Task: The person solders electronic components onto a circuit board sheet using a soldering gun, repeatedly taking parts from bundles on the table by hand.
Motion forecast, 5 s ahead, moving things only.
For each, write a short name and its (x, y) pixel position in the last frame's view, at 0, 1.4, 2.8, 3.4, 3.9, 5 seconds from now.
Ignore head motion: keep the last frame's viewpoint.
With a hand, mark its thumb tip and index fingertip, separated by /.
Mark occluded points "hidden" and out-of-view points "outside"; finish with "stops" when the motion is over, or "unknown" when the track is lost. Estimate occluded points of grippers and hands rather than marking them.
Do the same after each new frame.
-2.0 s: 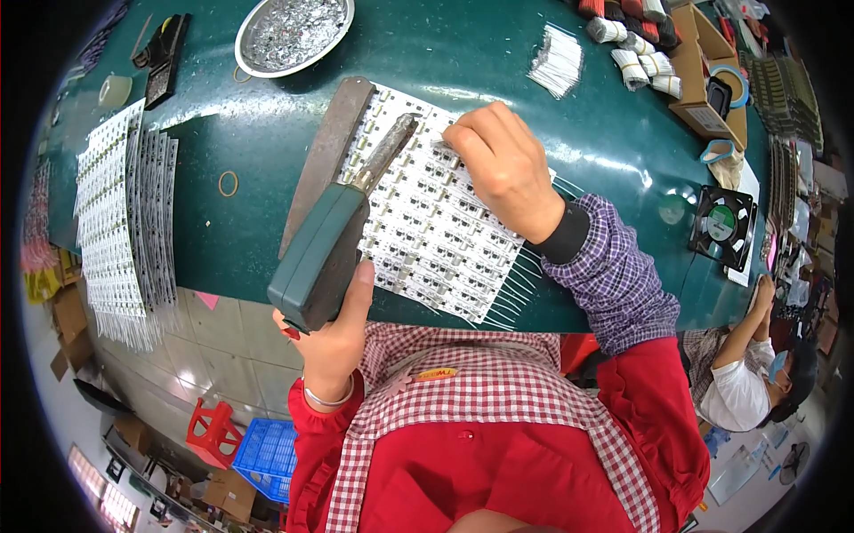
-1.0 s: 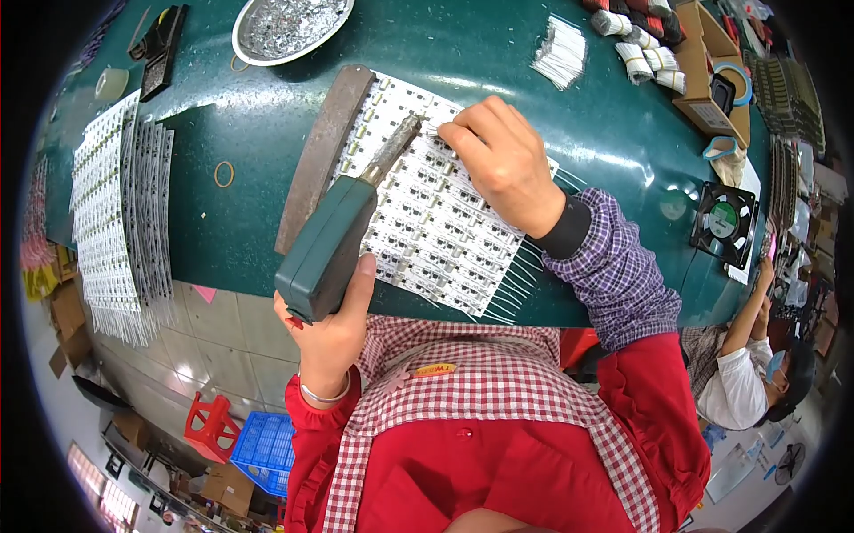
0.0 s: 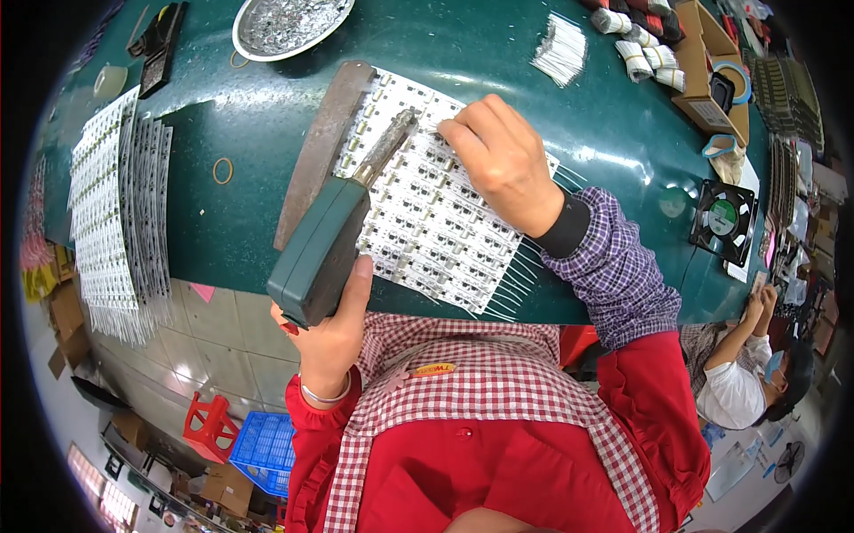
dark green soldering gun: (332, 225) (330, 234) (326, 244) stops
left hand: (353, 262)/(335, 237) (362, 270)/(342, 253) (350, 281)/(329, 256) (368, 283)/(351, 274) (358, 281)/(337, 264) (362, 282)/(343, 267)
right hand: (461, 147)/(453, 132) (457, 150)/(450, 140) (453, 166)/(445, 154) (451, 168)/(442, 154) (449, 165)/(443, 155) (447, 160)/(440, 153)

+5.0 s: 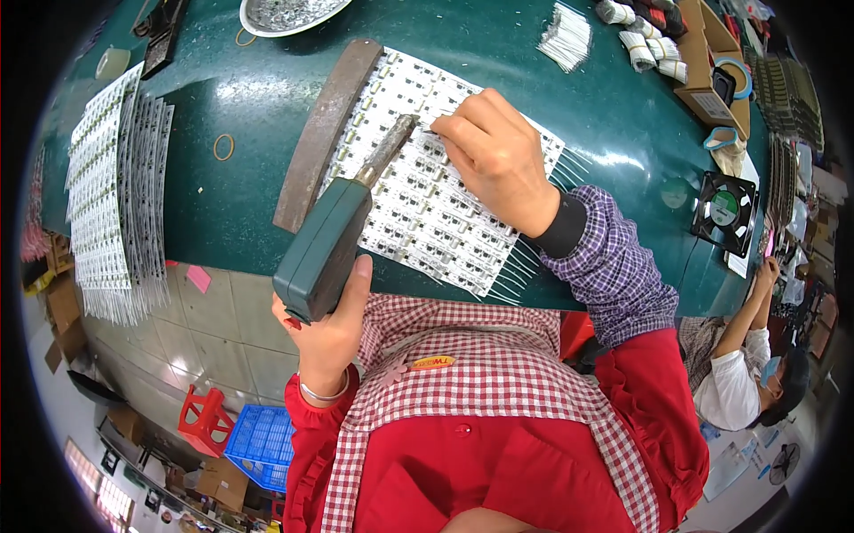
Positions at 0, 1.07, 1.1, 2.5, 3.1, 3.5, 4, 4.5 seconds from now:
dark green soldering gun: (334, 224) (330, 228) (330, 228) (335, 234) (329, 242) (339, 240) (330, 246) (332, 249)
left hand: (364, 262)/(344, 247) (360, 265)/(339, 247) (360, 264)/(339, 247) (366, 271)/(349, 258) (359, 276)/(340, 261) (367, 286)/(360, 269) (359, 279)/(341, 263) (365, 282)/(346, 270)

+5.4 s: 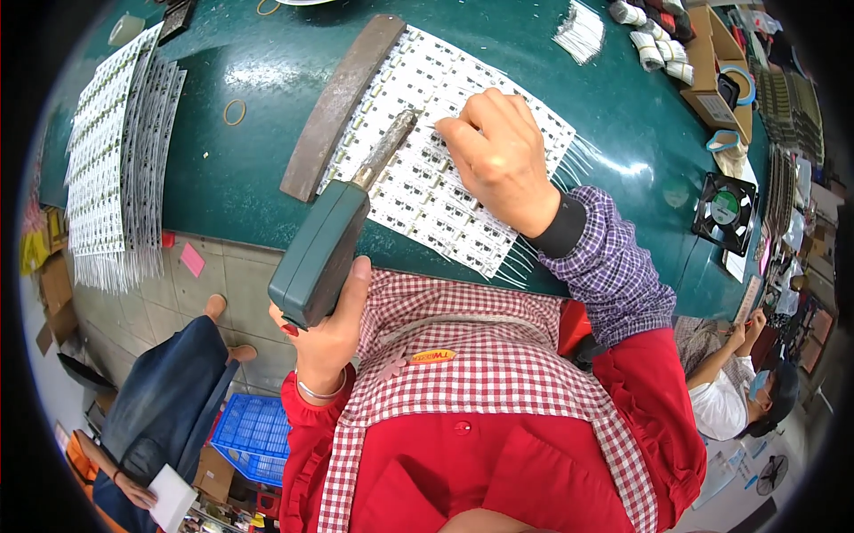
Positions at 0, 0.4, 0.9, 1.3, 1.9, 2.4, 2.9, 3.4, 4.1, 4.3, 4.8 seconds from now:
dark green soldering gun: (331, 228) (328, 230) (340, 229) (343, 227) (341, 228) (336, 227) (333, 231) (339, 234) (325, 243) stops
left hand: (361, 263)/(342, 246) (358, 265)/(337, 246) (366, 279)/(355, 261) (372, 275)/(359, 262) (367, 267)/(353, 258) (366, 266)/(351, 257) (362, 269)/(345, 257) (364, 274)/(352, 266) (350, 276)/(334, 257) (355, 281)/(341, 268) (355, 284)/(338, 267)

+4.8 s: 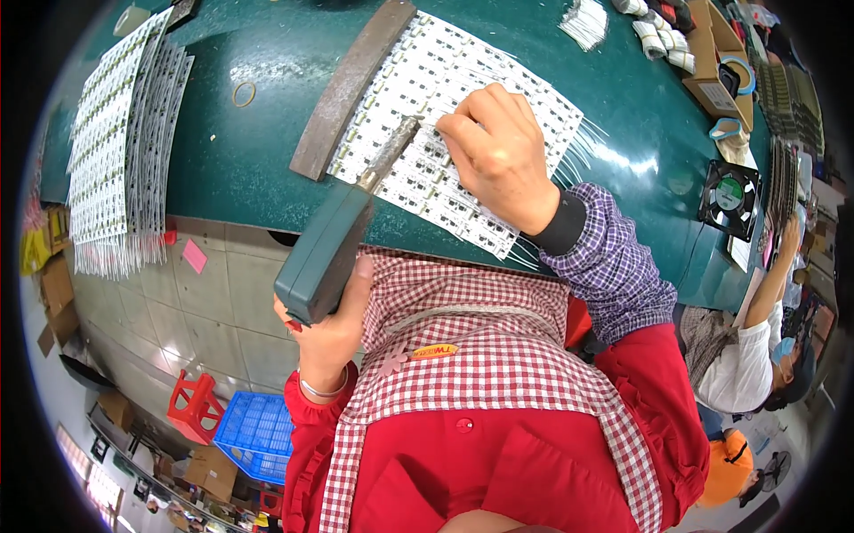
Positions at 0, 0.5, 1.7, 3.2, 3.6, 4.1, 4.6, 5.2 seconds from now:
dark green soldering gun: (336, 229) (319, 221) (308, 230) (331, 236) (328, 242) (340, 239) (328, 245) (333, 247)
left hand: (367, 267)/(349, 249) (341, 257)/(323, 228) (347, 262)/(323, 229) (353, 271)/(337, 248) (357, 273)/(337, 252) (366, 272)/(352, 255) (351, 278)/(334, 251) (359, 278)/(342, 259)
right hand: (456, 136)/(453, 132) (460, 130)/(465, 131) (505, 106)/(506, 99) (457, 155)/(449, 143) (473, 175)/(467, 154) (463, 157)/(454, 143) (465, 161)/(454, 145) (454, 165)/(445, 151)

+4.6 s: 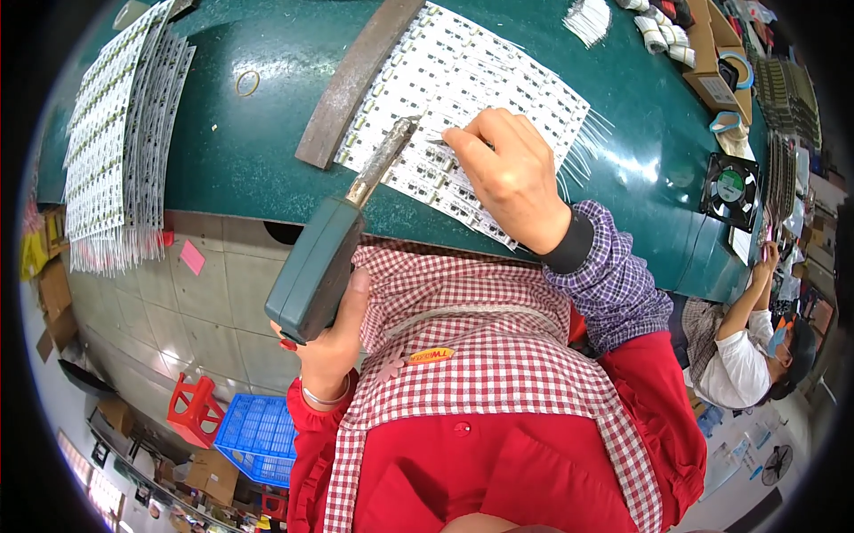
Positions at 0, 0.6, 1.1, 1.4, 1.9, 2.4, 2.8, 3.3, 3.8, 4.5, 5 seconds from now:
left hand: (351, 276)/(334, 249) (359, 276)/(342, 257) (367, 276)/(352, 263) (360, 276)/(343, 260) (365, 277)/(350, 261) (353, 279)/(328, 256) (355, 284)/(332, 262) (361, 283)/(345, 269) (353, 286)/(333, 266) (355, 290)/(335, 270) (359, 287)/(344, 275)
right hand: (466, 156)/(455, 139) (455, 160)/(446, 146) (455, 159)/(445, 146) (453, 159)/(446, 147) (454, 158)/(446, 147) (455, 157)/(446, 146) (454, 162)/(441, 149) (452, 162)/(440, 152) (454, 169)/(445, 155) (468, 181)/(456, 168) (453, 176)/(439, 159)

